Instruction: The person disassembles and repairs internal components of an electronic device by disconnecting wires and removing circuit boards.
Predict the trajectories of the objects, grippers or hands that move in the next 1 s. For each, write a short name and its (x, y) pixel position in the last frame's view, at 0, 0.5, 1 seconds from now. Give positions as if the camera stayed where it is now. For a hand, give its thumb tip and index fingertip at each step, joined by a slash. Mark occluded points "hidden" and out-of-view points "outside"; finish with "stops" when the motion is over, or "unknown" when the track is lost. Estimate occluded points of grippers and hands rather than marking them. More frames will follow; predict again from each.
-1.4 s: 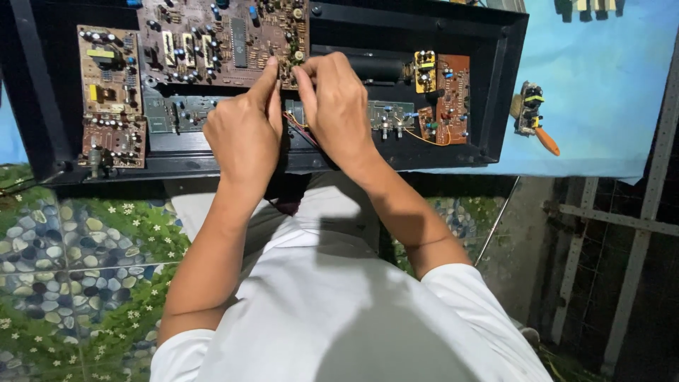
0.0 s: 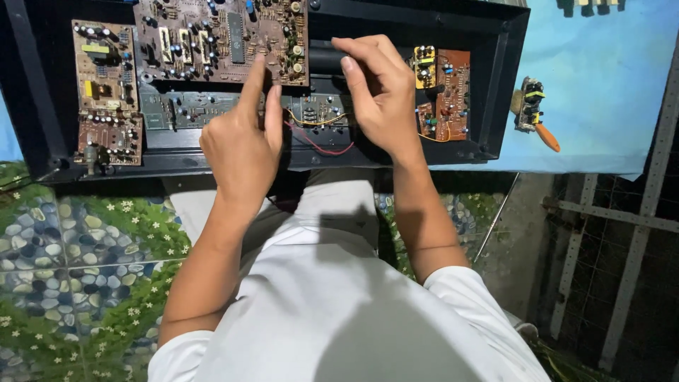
thin red wire: (315, 145) (334, 184) (325, 197)
left hand: (273, 93)/(261, 64) (321, 145)/(326, 127) (312, 156)/(316, 147)
right hand: (345, 65)/(335, 45) (323, 134)/(321, 102) (326, 152)/(322, 143)

